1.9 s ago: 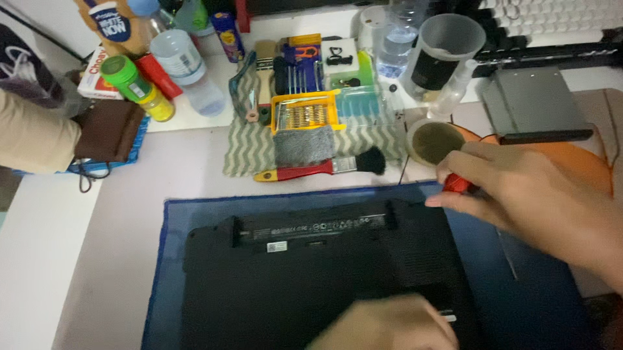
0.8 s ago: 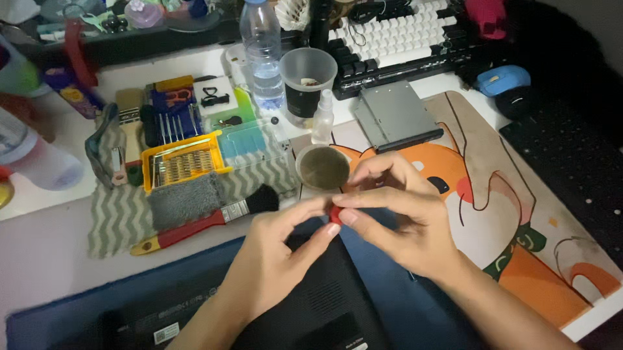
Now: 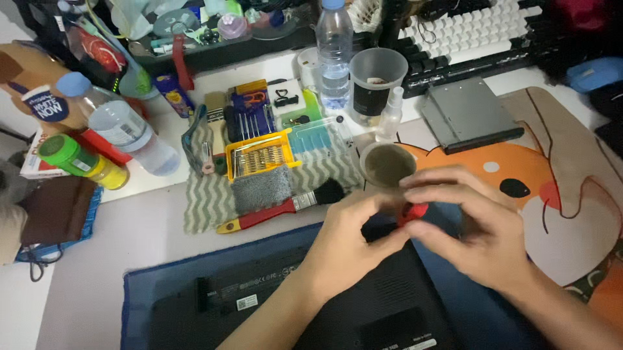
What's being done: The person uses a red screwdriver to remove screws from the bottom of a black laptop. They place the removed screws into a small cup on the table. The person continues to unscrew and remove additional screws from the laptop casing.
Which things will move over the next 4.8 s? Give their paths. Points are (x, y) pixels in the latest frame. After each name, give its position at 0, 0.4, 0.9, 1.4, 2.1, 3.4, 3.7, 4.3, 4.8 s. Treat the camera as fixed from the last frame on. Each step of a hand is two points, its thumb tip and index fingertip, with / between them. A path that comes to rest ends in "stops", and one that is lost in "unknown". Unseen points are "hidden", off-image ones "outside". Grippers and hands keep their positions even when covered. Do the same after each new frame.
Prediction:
left hand: (413, 229)/(414, 210) (409, 225)/(416, 205) (412, 235)/(402, 222) (408, 233)/(405, 224) (404, 248)/(406, 224) (407, 248)/(407, 223) (406, 250)/(407, 222) (404, 248)/(403, 224) (403, 248)/(402, 226)
right hand: (408, 225)/(407, 196) (412, 219)/(403, 195) (414, 211)/(406, 189) (426, 206)/(404, 185) (408, 213)/(407, 185) (410, 216)/(401, 188) (413, 211)/(402, 186) (429, 207)/(411, 181) (404, 215)/(413, 198)

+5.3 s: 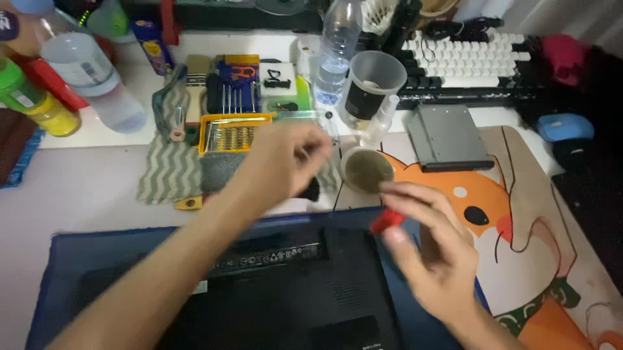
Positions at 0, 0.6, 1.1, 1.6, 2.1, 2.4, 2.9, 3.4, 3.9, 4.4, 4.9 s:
red screwdriver: (387, 221) (397, 216) (415, 207) (446, 203) (455, 204) (453, 206) (439, 202) (422, 221) outside outside outside
small round dark magnet: (329, 115) (328, 115) (340, 153) (359, 216) (368, 224) (374, 232) (340, 202) (334, 201) (374, 263) (366, 261) (360, 250)
left hand: (328, 152)/(332, 155) (322, 117)/(324, 117) (309, 107)/(327, 112) (359, 230)/(363, 220) (365, 233)/(368, 226) (351, 237)/(372, 241) (332, 202)/(345, 205) (331, 202)/(337, 206) (366, 275)/(374, 259) (360, 267)/(368, 254) (353, 250)/(357, 250)
right hand: (390, 229)/(386, 198) (410, 223)/(403, 205) (427, 209)/(442, 191) (462, 205)/(487, 189) (469, 203)/(487, 187) (468, 203)/(486, 188) (451, 202)/(477, 182) (432, 223)/(446, 204) outside outside outside

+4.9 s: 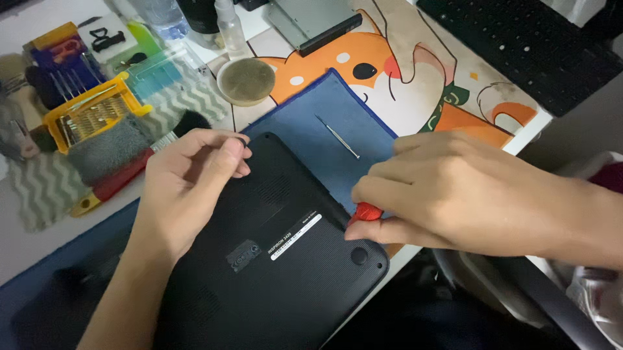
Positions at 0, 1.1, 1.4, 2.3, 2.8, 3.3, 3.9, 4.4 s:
red screwdriver: (365, 214) (348, 220) (344, 218) (340, 217) (340, 218) (350, 230) (360, 208) (350, 234)
small round dark magnet: (240, 142) (285, 183) (286, 182) (284, 184) (285, 187) (312, 193) (316, 214) (320, 219)
left hand: (234, 145)/(247, 147) (288, 193)/(286, 184) (290, 193)/(286, 185) (289, 195)/(286, 184) (291, 197)/(287, 185) (317, 203)/(311, 193) (320, 224)/(320, 213) (323, 231)/(327, 221)
right hand: (354, 238)/(389, 210) (361, 245)/(394, 230) (407, 189)/(397, 238) (424, 194)/(389, 243) (399, 212)/(385, 242) (352, 263)/(371, 220) (396, 232)/(378, 243) (349, 256)/(369, 226)

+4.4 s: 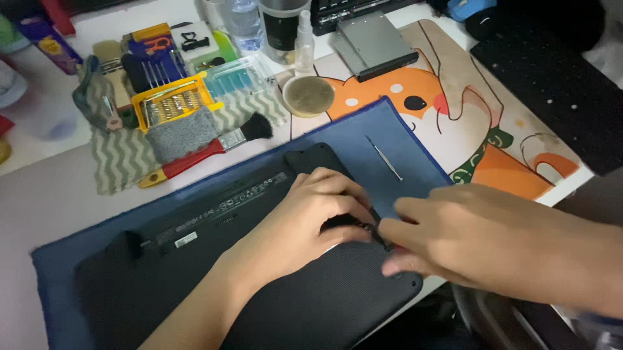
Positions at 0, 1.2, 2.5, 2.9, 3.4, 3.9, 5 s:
red screwdriver: (392, 248) (437, 236) (507, 223) (532, 242) (489, 271) (442, 287) (419, 272)
small round dark magnet: (368, 228) (396, 236) (394, 225) (416, 212) (378, 187) (362, 194) (365, 196)
left hand: (370, 239)/(372, 231) (397, 242)/(405, 237) (393, 234)/(402, 219) (418, 222)/(423, 211) (381, 199)/(383, 185) (364, 205)/(370, 194) (362, 202)/(369, 194)
right hand: (389, 268)/(412, 244) (443, 243)/(435, 245) (484, 241)/(470, 221) (519, 263)/(506, 239) (490, 294)/(462, 262) (451, 301)/(430, 289) (505, 259)/(469, 305)

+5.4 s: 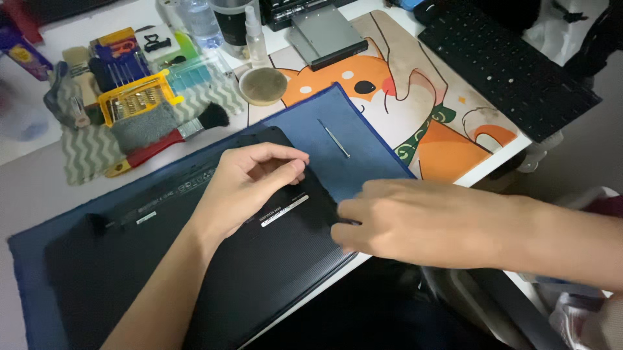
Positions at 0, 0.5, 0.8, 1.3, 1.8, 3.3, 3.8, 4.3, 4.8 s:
red screwdriver: (352, 228) (351, 230) (351, 227) (351, 222) (352, 218) (352, 213) hidden hidden hidden
small round dark magnet: (305, 162) (303, 163) (303, 163) (301, 164) hidden (338, 241) (345, 242) (351, 243) (348, 239)
left hand: (299, 166)/(309, 161) (297, 160)/(304, 157) (297, 158)/(304, 154) (296, 165)/(304, 156) (298, 167)/(304, 157) (335, 245)/(358, 202) (344, 246)/(363, 193) (346, 249)/(369, 183) (351, 244)/(360, 205)
right hand: (354, 246)/(378, 242) (393, 223)/(380, 253) (359, 248)/(376, 247) (346, 256)/(373, 240) (402, 224)/(373, 257) (365, 240)/(353, 238) (415, 231)/(359, 243) (362, 260)/(375, 249) (416, 215)/(388, 237)

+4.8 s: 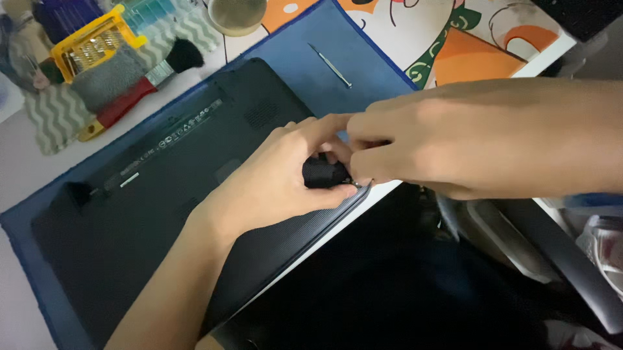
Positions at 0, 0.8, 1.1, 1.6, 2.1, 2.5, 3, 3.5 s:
red screwdriver: hidden hidden hidden hidden (355, 155) (349, 151) (373, 154) (400, 157)
left hand: (354, 188)/(362, 141) (353, 190)/(372, 119) (351, 190)/(367, 130) (347, 189)/(365, 138) (344, 188)/(357, 147) (351, 186)/(363, 144) (353, 190)/(375, 121) (351, 189)/(378, 120)
right hand: (431, 145)/(397, 175) (412, 162)/(388, 176) (424, 163)/(371, 191) (415, 151)/(411, 187) (409, 171)/(377, 186) (392, 189)/(391, 195) (413, 166)/(401, 190) (409, 172)/(417, 172)

